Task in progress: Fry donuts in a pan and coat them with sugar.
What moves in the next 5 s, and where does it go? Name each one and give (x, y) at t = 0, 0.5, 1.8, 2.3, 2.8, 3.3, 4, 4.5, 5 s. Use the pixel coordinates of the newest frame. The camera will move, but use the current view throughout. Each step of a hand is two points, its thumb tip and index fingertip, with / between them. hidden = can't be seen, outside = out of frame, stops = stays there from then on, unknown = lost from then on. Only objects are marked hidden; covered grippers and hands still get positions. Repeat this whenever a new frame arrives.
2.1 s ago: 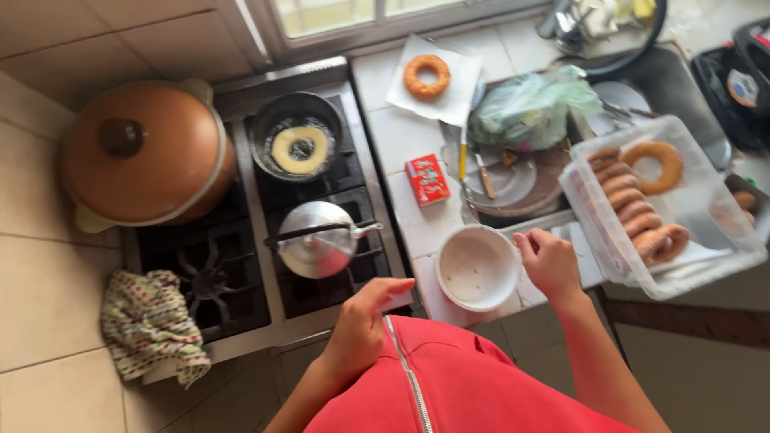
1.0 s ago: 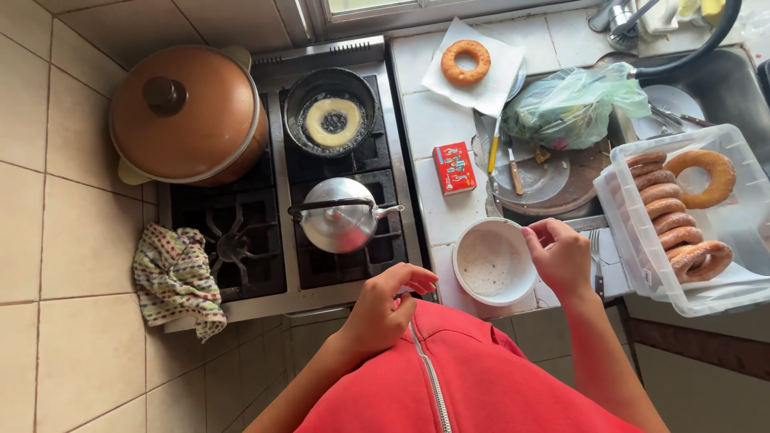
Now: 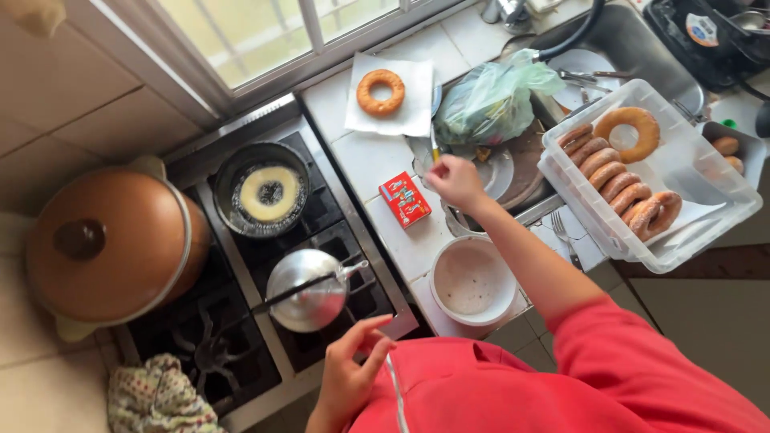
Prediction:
white plastic sugar bowl: (473, 280) (473, 280) (473, 280) (461, 270) (433, 283) (445, 273) (433, 267) (433, 283) (438, 258)
golden fried donut: (380, 93) (374, 100) (450, 292) (452, 276) (431, 289) (439, 281) (426, 274) (431, 287) (435, 265)
left hand: (388, 342)/(390, 320) (378, 353)/(376, 334) (410, 320)/(408, 307) (414, 313)/(402, 294) (403, 300)/(398, 290) (362, 289)/(384, 271) (372, 298)/(389, 279) (379, 298)/(391, 287) (349, 294)/(355, 259)
right hand: (428, 175)/(434, 172) (382, 95)/(399, 90) (472, 272)/(483, 255) (495, 271)/(500, 269) (470, 278)/(470, 267) (487, 263)/(469, 251) (472, 274)/(464, 258) (478, 280)/(470, 263) (484, 294)/(485, 255)

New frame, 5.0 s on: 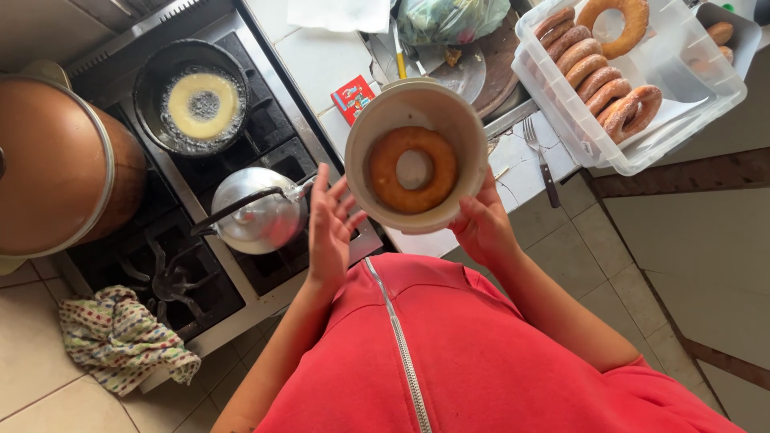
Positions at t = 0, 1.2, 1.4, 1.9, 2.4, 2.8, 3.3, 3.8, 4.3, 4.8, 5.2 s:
white plastic sugar bowl: (416, 156) (430, 143) (431, 140) (430, 140) (429, 144) (437, 132) (440, 132) (435, 138) (420, 142) (422, 156) (439, 122)
golden fried donut: (413, 170) (423, 160) (432, 159) (430, 144) (434, 146) (434, 143) (435, 148) (430, 154) (420, 152) (408, 166) (431, 134)
left hand: (315, 202)/(322, 165) (333, 213)/(356, 192) (330, 208)/(354, 191) (334, 206)/(355, 188) (344, 206)/(356, 187) (344, 205)/(358, 189) (343, 207)/(360, 191) (344, 207)/(361, 191) (374, 218)/(365, 181) (334, 188)/(346, 153) (330, 197)/(350, 173)
right hand: (465, 199)/(469, 157) (469, 187)/(474, 148) (473, 185)/(472, 154) (475, 181)/(470, 153) (471, 190)/(476, 148) (479, 185)/(494, 142) (475, 182)/(493, 135) (477, 181)/(485, 140) (457, 195)/(462, 162) (468, 182)/(454, 156) (469, 169)/(473, 132)

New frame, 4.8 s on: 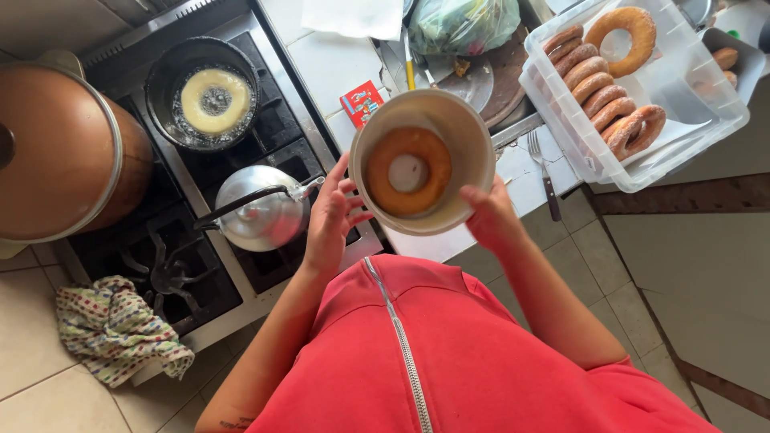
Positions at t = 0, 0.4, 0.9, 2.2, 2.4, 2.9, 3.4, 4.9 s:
white plastic sugar bowl: (422, 162) (440, 129) (447, 127) (438, 128) (416, 145) (418, 133) (447, 115) (439, 136)
golden fried donut: (408, 172) (432, 141) (435, 140) (420, 137) (411, 151) (407, 141) (430, 129) (424, 158)
left hand: (333, 192)/(346, 156) (328, 200)/(350, 176) (348, 209)/(356, 177) (381, 233)/(362, 170) (393, 227)/(369, 182) (332, 208)/(337, 160) (333, 217)/(343, 174) (356, 221)/(360, 167)
right hand: (467, 190)/(454, 163) (468, 177)/(474, 141) (471, 180)/(470, 147) (450, 200)/(449, 157) (433, 219)/(429, 168) (466, 192)/(451, 167) (457, 198)/(453, 160) (472, 186)/(454, 160)

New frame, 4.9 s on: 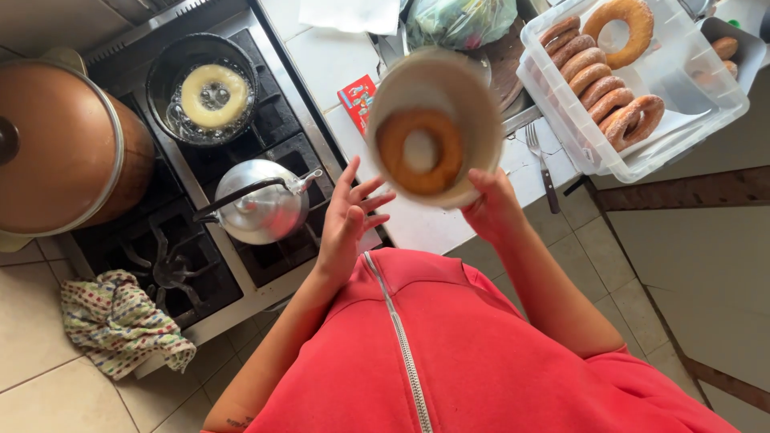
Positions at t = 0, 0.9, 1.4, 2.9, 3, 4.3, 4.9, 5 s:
white plastic sugar bowl: (434, 129) (444, 124) (420, 144) (439, 177) (444, 160) (415, 167) (435, 165) (449, 146)
golden fried donut: (420, 150) (441, 134) (415, 156) (430, 188) (433, 173) (412, 172) (431, 174) (436, 159)
left hand: (350, 211)/(356, 160) (378, 219)/(367, 162) (392, 223)/(376, 176) (388, 212)/(390, 185) (371, 201)/(382, 177) (379, 207)/(377, 180) (338, 181)/(362, 149) (330, 181)/(361, 151)
right hand: (467, 177)/(450, 153) (456, 195)/(457, 151) (444, 212)/(434, 167) (501, 162)/(489, 129) (494, 169)/(485, 133) (461, 188)/(464, 154) (478, 185)/(472, 167) (486, 178)/(474, 163)

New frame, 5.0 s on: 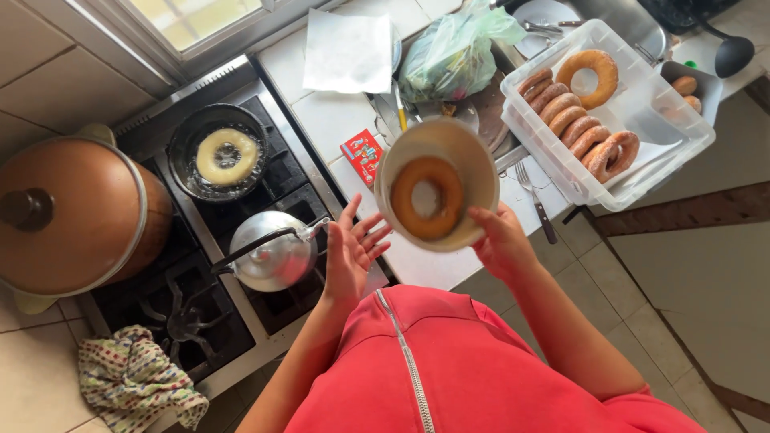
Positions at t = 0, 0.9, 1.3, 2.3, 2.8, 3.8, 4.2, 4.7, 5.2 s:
white plastic sugar bowl: (437, 185) (392, 192) (399, 199) (403, 200) (403, 204) (411, 205) (411, 207) (412, 208) (418, 210)
golden fried donut: (426, 197) (394, 201) (398, 205) (392, 205) (392, 207) (401, 190) (409, 206) (406, 211) (402, 217)
left hand: (328, 223)/(357, 196) (373, 238)/(362, 212) (389, 244)/(374, 213) (389, 242)/(381, 209) (389, 245)/(381, 212) (383, 240)/(386, 219) (384, 241)/(385, 219) (387, 242)/(387, 217) (395, 244)/(391, 220)
right hand: (473, 212)/(462, 199) (441, 219)/(465, 161) (396, 244)/(411, 169) (388, 246)/(392, 160) (384, 247)/(389, 164) (414, 199)/(414, 199) (417, 246)/(406, 188) (429, 251)/(409, 177) (410, 257)/(400, 181)

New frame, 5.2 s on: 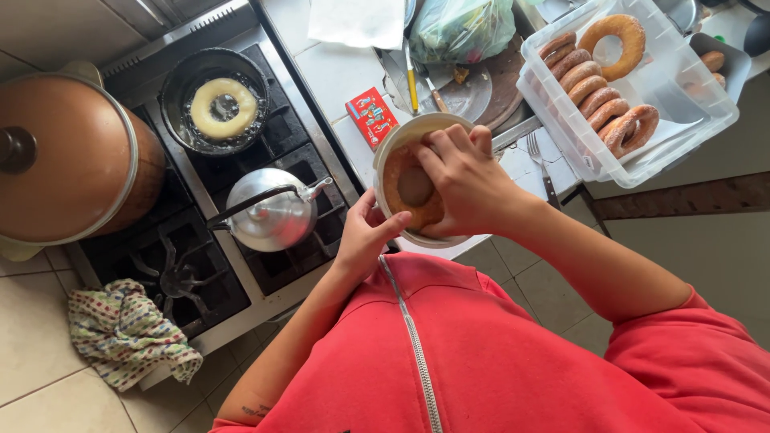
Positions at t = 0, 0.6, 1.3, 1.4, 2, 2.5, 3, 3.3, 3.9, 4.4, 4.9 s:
white plastic sugar bowl: (431, 179) (420, 173) (420, 173) (420, 174) (425, 175) (411, 168) (418, 167) (405, 162) (439, 191) (432, 186) (431, 164)
golden fried donut: (416, 185) (421, 171) (412, 174) (411, 180) (418, 182) (412, 171) (415, 177) (407, 169) (432, 204) (420, 194) (421, 177)
left hand: (406, 214)/(401, 189) (393, 210)/(392, 184) (393, 210)/(390, 182) (394, 210)/(390, 180) (393, 209)/(392, 183) (367, 199)/(368, 178) (394, 200)/(379, 166) (361, 193)/(363, 179) (394, 202)/(400, 180) (384, 197)/(392, 171) (399, 198)/(391, 167)
right hand: (422, 228)/(418, 146) (429, 220)/(432, 126) (429, 213)/(415, 129) (430, 220)/(412, 138) (440, 220)/(403, 158) (481, 165)/(511, 120) (415, 219)/(446, 125) (445, 179)/(487, 123) (433, 187)/(433, 165) (435, 179)/(451, 167) (407, 218)/(430, 200)

